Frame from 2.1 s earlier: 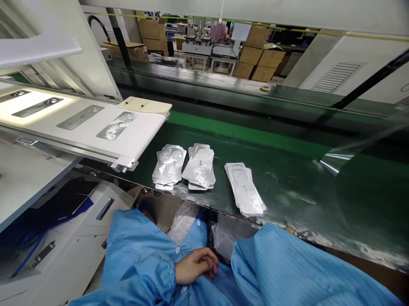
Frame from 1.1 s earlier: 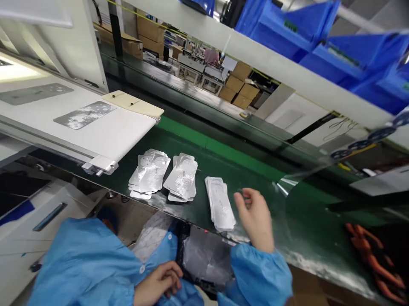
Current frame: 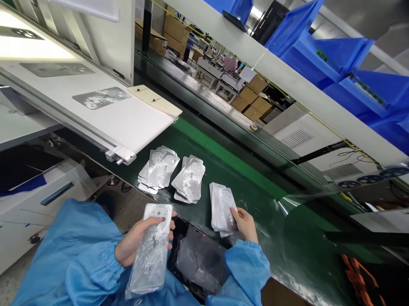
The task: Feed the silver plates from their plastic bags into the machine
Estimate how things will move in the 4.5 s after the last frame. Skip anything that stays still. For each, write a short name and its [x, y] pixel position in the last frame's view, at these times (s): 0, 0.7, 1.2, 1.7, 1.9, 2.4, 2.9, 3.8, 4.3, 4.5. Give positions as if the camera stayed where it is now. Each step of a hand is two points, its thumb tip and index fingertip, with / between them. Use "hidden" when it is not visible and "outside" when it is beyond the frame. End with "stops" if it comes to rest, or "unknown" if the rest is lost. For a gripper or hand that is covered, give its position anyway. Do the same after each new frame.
bunch of clear plastic plate bags: [151, 251] [134, 241] [125, 241] [111, 275] [105, 282] [112, 264] [104, 258] [104, 249] [104, 247] [103, 241]
silver plate with camera holes: hidden hidden hidden hidden hidden [74, 267] [138, 119] [121, 107] [118, 104] [99, 97]
left hand: [165, 216]/[173, 212] [119, 210]/[132, 218] [93, 223]/[115, 218] [105, 238]/[122, 246] [102, 248]/[118, 259] [89, 265]/[120, 259] [80, 249]/[106, 247] [82, 238]/[103, 240] [80, 240]/[104, 238] [78, 234]/[102, 235]
right hand: [232, 205]/[232, 210] [137, 236]/[143, 238] unknown

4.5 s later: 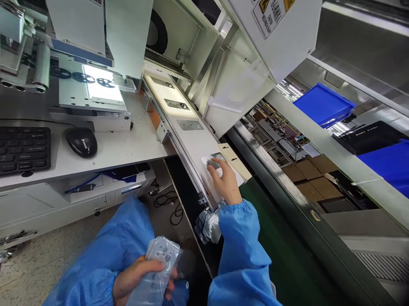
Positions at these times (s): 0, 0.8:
bunch of clear plastic plate bags: [155, 272] outside
left hand: [166, 264]/[175, 275] outside
right hand: [209, 167]/[208, 162] [181, 279]/[184, 280]

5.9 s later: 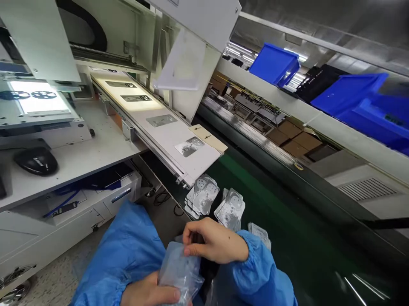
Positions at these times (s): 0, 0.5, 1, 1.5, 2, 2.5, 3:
bunch of clear plastic plate bags: [180, 275] [186, 288] [177, 278] [210, 295] outside outside hidden
bunch of clear plastic plate bags: hidden hidden hidden [265, 257] [270, 263] [268, 270] [253, 280]
silver plate with camera holes: [181, 268] [184, 269] [205, 191] stops
left hand: [182, 296]/[191, 305] outside outside/[180, 303] [199, 304]/[201, 297] [268, 272]/[255, 262] [254, 275]/[251, 265] [244, 292]/[248, 276]
right hand: [179, 259]/[185, 248] [188, 254]/[192, 259] [214, 176]/[211, 179] [200, 292]/[192, 284] outside unknown

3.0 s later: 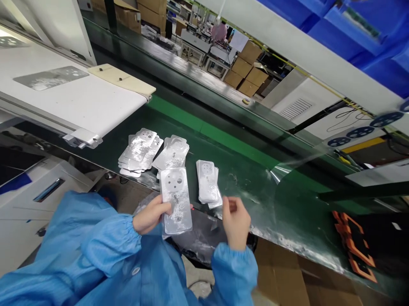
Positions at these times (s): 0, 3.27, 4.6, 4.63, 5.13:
bunch of clear plastic plate bags: [176, 201] [23, 229] [192, 236] [194, 236] hidden
bunch of clear plastic plate bags: [207, 181] [207, 181] [207, 180] [207, 180] [199, 195]
left hand: [174, 212]/[184, 199] [71, 229]/[96, 218] [206, 194]/[198, 197] [206, 192]/[198, 194] [198, 205]/[193, 202]
right hand: [222, 200]/[221, 203] [57, 198]/[60, 189] unknown

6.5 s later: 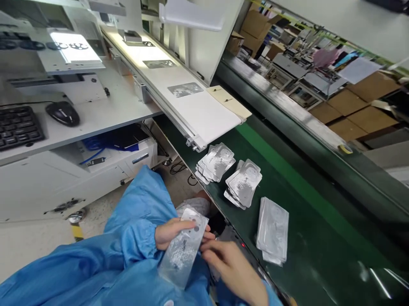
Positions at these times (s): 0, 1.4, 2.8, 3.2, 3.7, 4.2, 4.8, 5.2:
bunch of clear plastic plate bags: [183, 248] hidden [169, 202] [191, 221] [180, 234] [226, 278] [245, 290] [232, 277]
silver plate with camera holes: [184, 247] [199, 105] [198, 98] [198, 98] [198, 98] hidden hidden hidden
silver plate with camera holes: hidden hidden [175, 205] [196, 212] [216, 163] stops
right hand: [209, 244]/[208, 249] [196, 115]/[196, 111] [181, 141]/[181, 134] [209, 187]/[210, 192] [225, 171]/[229, 159] [244, 305]/[243, 287] outside [249, 285]/[248, 281]

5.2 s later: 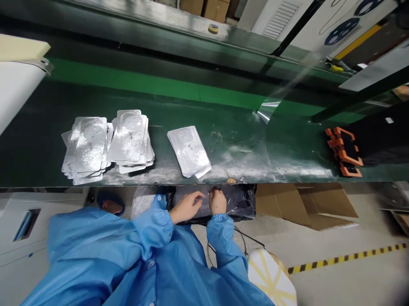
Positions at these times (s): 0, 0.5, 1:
left hand: [202, 200]/[206, 198] [188, 212]/[192, 207] [179, 220]/[184, 206]
right hand: [211, 193]/[211, 190] [209, 191]/[211, 187] [187, 196]/[186, 197]

